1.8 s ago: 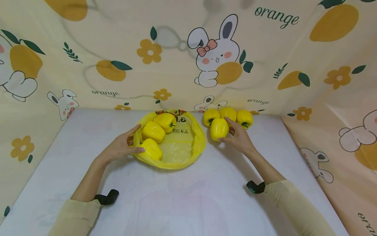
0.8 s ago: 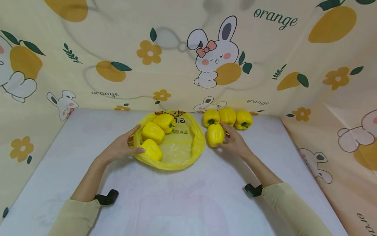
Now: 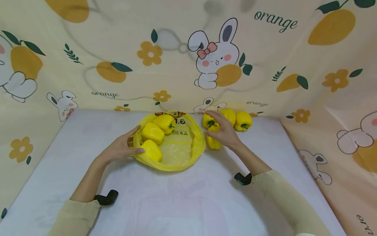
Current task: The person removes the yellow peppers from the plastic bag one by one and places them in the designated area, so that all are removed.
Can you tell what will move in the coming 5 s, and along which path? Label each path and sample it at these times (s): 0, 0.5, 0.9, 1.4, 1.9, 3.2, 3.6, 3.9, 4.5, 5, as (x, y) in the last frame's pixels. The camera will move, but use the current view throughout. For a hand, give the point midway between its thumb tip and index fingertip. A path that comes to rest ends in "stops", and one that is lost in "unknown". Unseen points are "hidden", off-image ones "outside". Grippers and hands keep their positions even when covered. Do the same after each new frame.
yellow bell pepper: (165, 123) (165, 123) (165, 123) (165, 125) (166, 125) (187, 118) (202, 118) (212, 120) (230, 122) (236, 129)
right hand: (207, 122) (188, 120) (178, 120) (171, 121) (169, 123) (189, 115) (205, 116) (216, 117) (234, 121) (242, 127)

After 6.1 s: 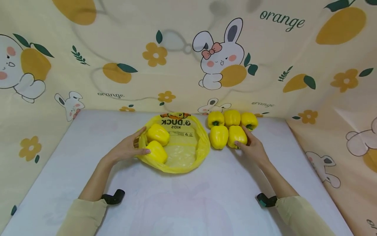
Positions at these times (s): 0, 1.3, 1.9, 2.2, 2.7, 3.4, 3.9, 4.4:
yellow bell pepper: (158, 134) (158, 134) (158, 134) (158, 134) (158, 134) (158, 133) (159, 133) (168, 130)
right hand: (242, 133) (218, 117) (197, 121) (188, 122) (173, 127) (163, 133) (163, 133) (172, 128)

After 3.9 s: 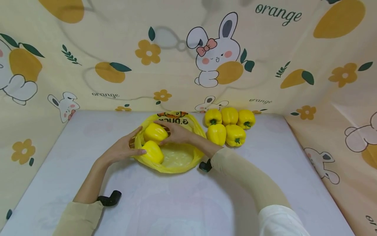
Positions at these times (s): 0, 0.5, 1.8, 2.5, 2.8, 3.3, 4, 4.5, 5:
yellow bell pepper: (156, 132) (165, 129) (199, 123) (222, 121) (234, 120) (250, 122) (256, 131) (252, 136) (252, 137)
right hand: (159, 133) (169, 127) (203, 122) (228, 120) (240, 118) (256, 119) (264, 129) (258, 134) (258, 132)

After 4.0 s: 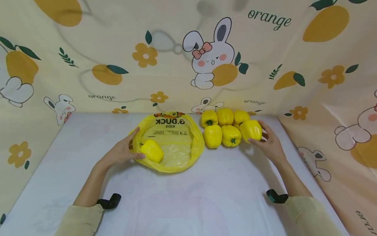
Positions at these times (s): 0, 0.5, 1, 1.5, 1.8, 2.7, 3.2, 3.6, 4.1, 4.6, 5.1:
yellow bell pepper: (152, 151) (152, 151) (152, 151) (152, 151) (152, 151) (152, 151) (152, 151) (152, 151) (153, 152) (158, 148) (165, 148)
right hand: (258, 130) (253, 134) (253, 132) (240, 123) (221, 122) (187, 133) (170, 142) (160, 148) (155, 151) (160, 146) (167, 145)

